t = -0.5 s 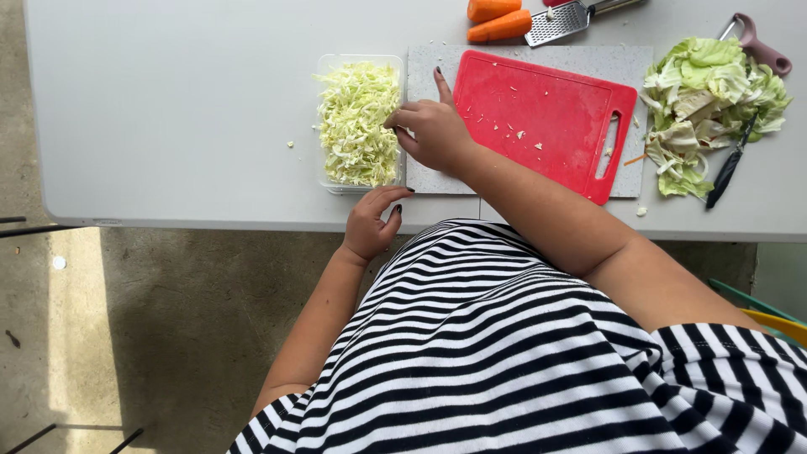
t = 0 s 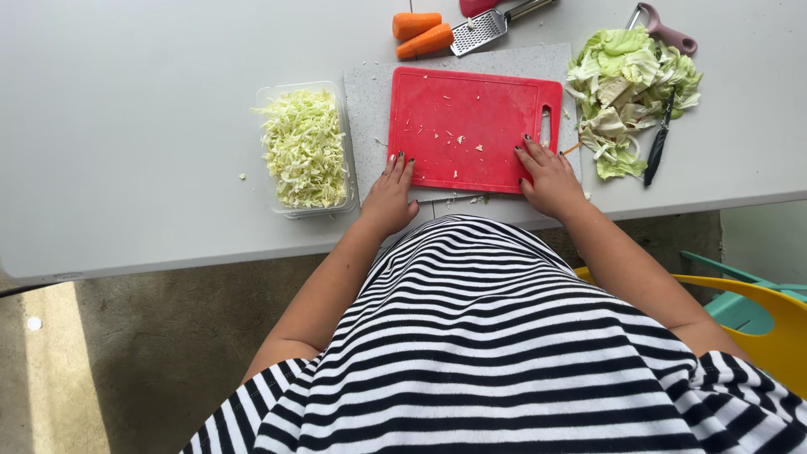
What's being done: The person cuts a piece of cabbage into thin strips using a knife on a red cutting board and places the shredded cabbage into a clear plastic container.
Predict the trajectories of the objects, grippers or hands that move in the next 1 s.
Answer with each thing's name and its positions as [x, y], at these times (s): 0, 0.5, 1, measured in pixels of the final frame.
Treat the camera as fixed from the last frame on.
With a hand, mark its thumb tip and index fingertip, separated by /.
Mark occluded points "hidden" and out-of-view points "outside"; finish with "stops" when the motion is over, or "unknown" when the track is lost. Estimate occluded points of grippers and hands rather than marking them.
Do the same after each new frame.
left hand: [414, 202]/[410, 160] [432, 176]/[442, 147] [458, 159]/[460, 118]
right hand: [523, 182]/[519, 150] [558, 132]/[536, 113] [553, 134]/[552, 104]

